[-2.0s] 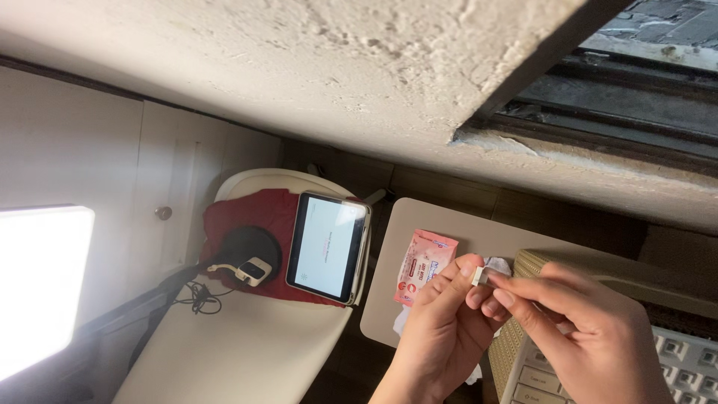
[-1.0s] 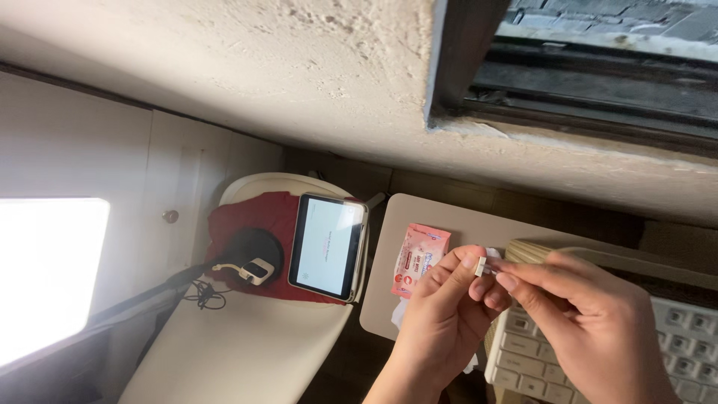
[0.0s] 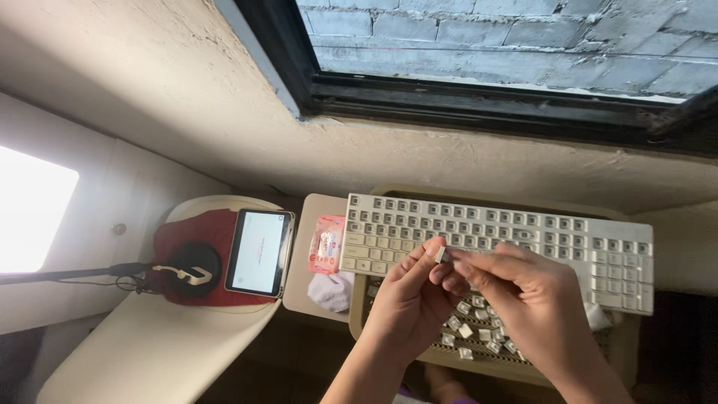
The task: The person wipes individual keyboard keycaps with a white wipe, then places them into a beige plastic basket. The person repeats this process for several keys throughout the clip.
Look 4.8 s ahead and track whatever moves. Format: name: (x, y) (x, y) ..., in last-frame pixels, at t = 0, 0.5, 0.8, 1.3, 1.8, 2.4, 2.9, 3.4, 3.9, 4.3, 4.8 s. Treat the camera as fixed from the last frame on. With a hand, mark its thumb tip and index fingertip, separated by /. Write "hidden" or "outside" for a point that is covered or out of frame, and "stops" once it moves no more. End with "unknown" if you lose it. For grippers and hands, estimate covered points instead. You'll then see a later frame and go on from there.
white keycap: (442, 255) (510, 282) (539, 283) (558, 287) (553, 286) (561, 295) (527, 279) (493, 304) (485, 299) (500, 303) (495, 288)
white wipe: (596, 318) (596, 318) (596, 318) (596, 318) (596, 318) (596, 318) (596, 318) (596, 318) (606, 358) (660, 377) (542, 355)
thin metal pick tool: (452, 259) (524, 288) (557, 293) (575, 295) (573, 297) (581, 303) hidden hidden hidden hidden hidden
left hand: (427, 241)/(442, 251) (493, 269)/(510, 275) (524, 270)/(539, 274) (541, 274)/(559, 281) (538, 273)/(554, 280) (545, 282)/(565, 286) (513, 276)/(530, 267) (484, 305)/(490, 295) (471, 305)/(480, 286) (500, 308)/(504, 292) (496, 304)/(490, 287)
right hand: (464, 274)/(455, 254) (539, 303)/(525, 283) (576, 308)/(559, 286) (593, 310)/(577, 295) (592, 316)/(576, 298) (594, 320)/(580, 304) (597, 294)/(575, 284) (543, 309)/(539, 313) (536, 329)/(554, 290) (582, 317)/(579, 303) (506, 282)/(488, 269)

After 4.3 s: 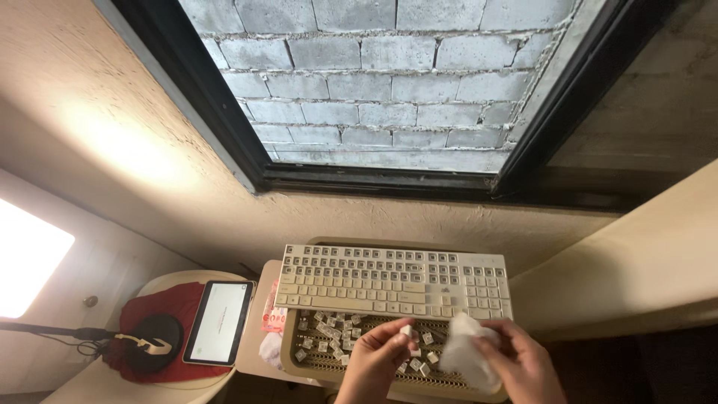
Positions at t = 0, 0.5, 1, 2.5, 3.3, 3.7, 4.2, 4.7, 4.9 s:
white keycap: (406, 331) (388, 310) (357, 295) (296, 267) (362, 295) (402, 311) (412, 310) hidden hidden
white wipe: (469, 351) (387, 335) (355, 322) (297, 282) (353, 311) (402, 330) (434, 317) (412, 342) (406, 336)
left hand: (404, 334)/(411, 322) (388, 324)/(385, 310) (358, 309)/(355, 290) (291, 282)/(289, 263) (362, 306)/(361, 289) (402, 323)/(400, 304) (413, 324)/(410, 298) (410, 345)/(392, 323) (404, 344)/(390, 320)
right hand: (476, 342)/(476, 331) (408, 311)/(397, 303) (387, 297)/(374, 296) (342, 283)/(340, 278) (392, 290)/(381, 289) (433, 308)/(413, 301) (466, 303)/(437, 300) (427, 321)/(414, 327) (419, 317)/(413, 324)

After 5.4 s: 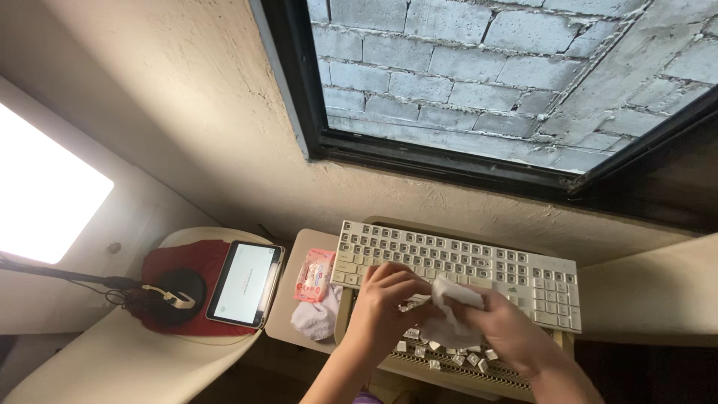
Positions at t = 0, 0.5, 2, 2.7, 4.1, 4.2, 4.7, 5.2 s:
white wipe: (452, 313) (430, 288) (425, 297) (468, 304) (525, 319) (527, 320) (531, 326) (536, 333)
left hand: (435, 310)/(429, 291) (404, 282)/(400, 262) (414, 285)/(405, 261) (474, 298)/(473, 271) (535, 328)/(540, 298) (531, 328)/(540, 300) (534, 324)/(540, 306) (542, 345)/(559, 310)
right hand: (454, 301)/(443, 301) (435, 272)/(419, 278) (428, 277)/(414, 289) (476, 287)/(459, 296) (541, 304)/(510, 312) (543, 306)/(513, 316) (531, 305)/(512, 313) (534, 327)/(515, 321)

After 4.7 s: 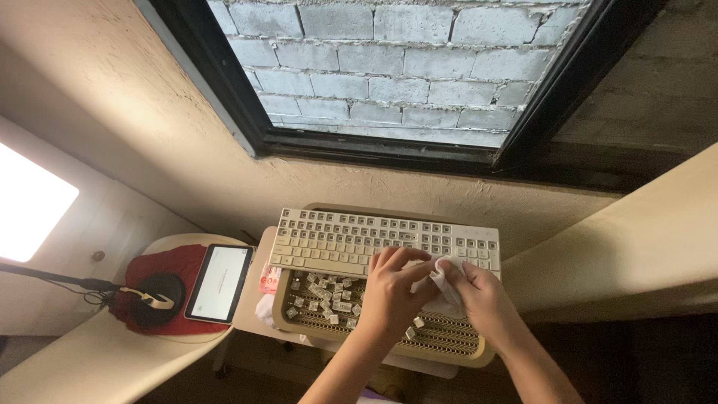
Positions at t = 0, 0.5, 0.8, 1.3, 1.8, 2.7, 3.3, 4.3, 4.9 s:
white wipe: (447, 287) (452, 294) (454, 308) (470, 322) (414, 319) (370, 330) (390, 322) (438, 254) (438, 255)
thin metal pick tool: hidden hidden hidden hidden hidden (428, 306) hidden hidden (457, 257)
left hand: (434, 281)/(436, 262) (440, 299)/(451, 264) (446, 311)/(454, 277) (433, 315)/(425, 305) (425, 326)/(425, 300) (368, 314)/(379, 307) (399, 308)/(399, 313) (446, 259)/(441, 250) (449, 257)/(448, 250)
right hand: (443, 267)/(432, 277) (447, 287)/(436, 285) (454, 292)/(441, 297) (482, 319)/(474, 306) (443, 324)/(413, 325) (428, 315)/(435, 309) (451, 311)/(453, 318) (458, 252)/(463, 252) (463, 257)/(467, 258)

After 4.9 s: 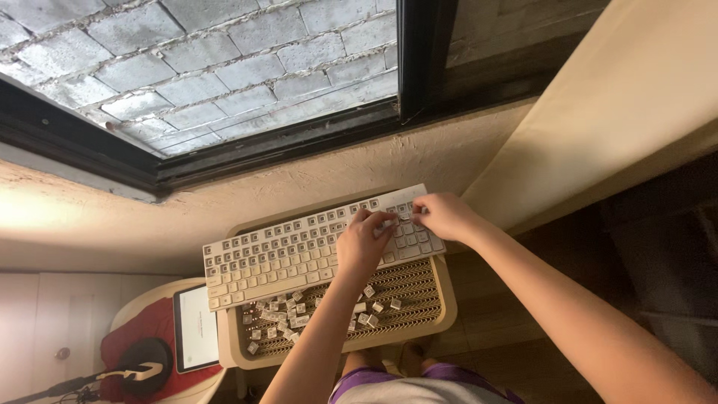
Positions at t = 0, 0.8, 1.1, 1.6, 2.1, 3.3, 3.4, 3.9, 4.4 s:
white wipe: (385, 228) hidden hidden hidden hidden hidden hidden (385, 232) (353, 290)
left hand: (396, 226)/(393, 218) (391, 225)/(385, 217) (393, 223)/(389, 217) (390, 225)/(387, 217) (387, 223)/(385, 210) (399, 224)/(395, 223) (400, 227)/(395, 224) (394, 220)/(387, 219) (368, 286)/(362, 276)
right hand: (413, 218)/(418, 217) (400, 210)/(405, 209) (410, 217)/(413, 213) (401, 221)/(410, 223) (398, 217)/(404, 214) (414, 220)/(417, 219) (414, 220)/(418, 218) (424, 284)/(428, 284) (372, 300)/(364, 284)

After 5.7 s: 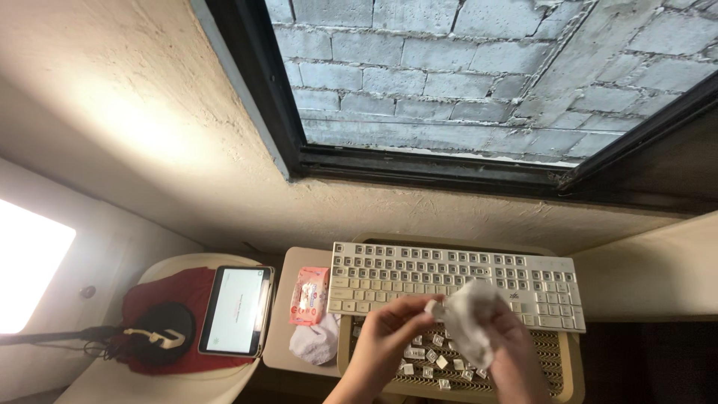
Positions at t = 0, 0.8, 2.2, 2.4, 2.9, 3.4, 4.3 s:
white wipe: (471, 320) (449, 320) (463, 350) (467, 351) (501, 317) (457, 326) (461, 320)
white keycap: (432, 307) (432, 313) (450, 325) (453, 325) (443, 314) (450, 311) (449, 302)
left hand: (434, 322)/(441, 304) (426, 315)/(440, 301) (444, 336)/(453, 313) (446, 339)/(449, 317) (447, 329)/(437, 305) (455, 335)/(446, 309) (455, 319)/(449, 299)
right hand: (474, 320)/(464, 303) (460, 319)/(447, 303) (450, 321)/(450, 325) (462, 319)/(459, 314) (511, 294)/(498, 289) (464, 316)/(448, 314) (456, 301)/(451, 313)

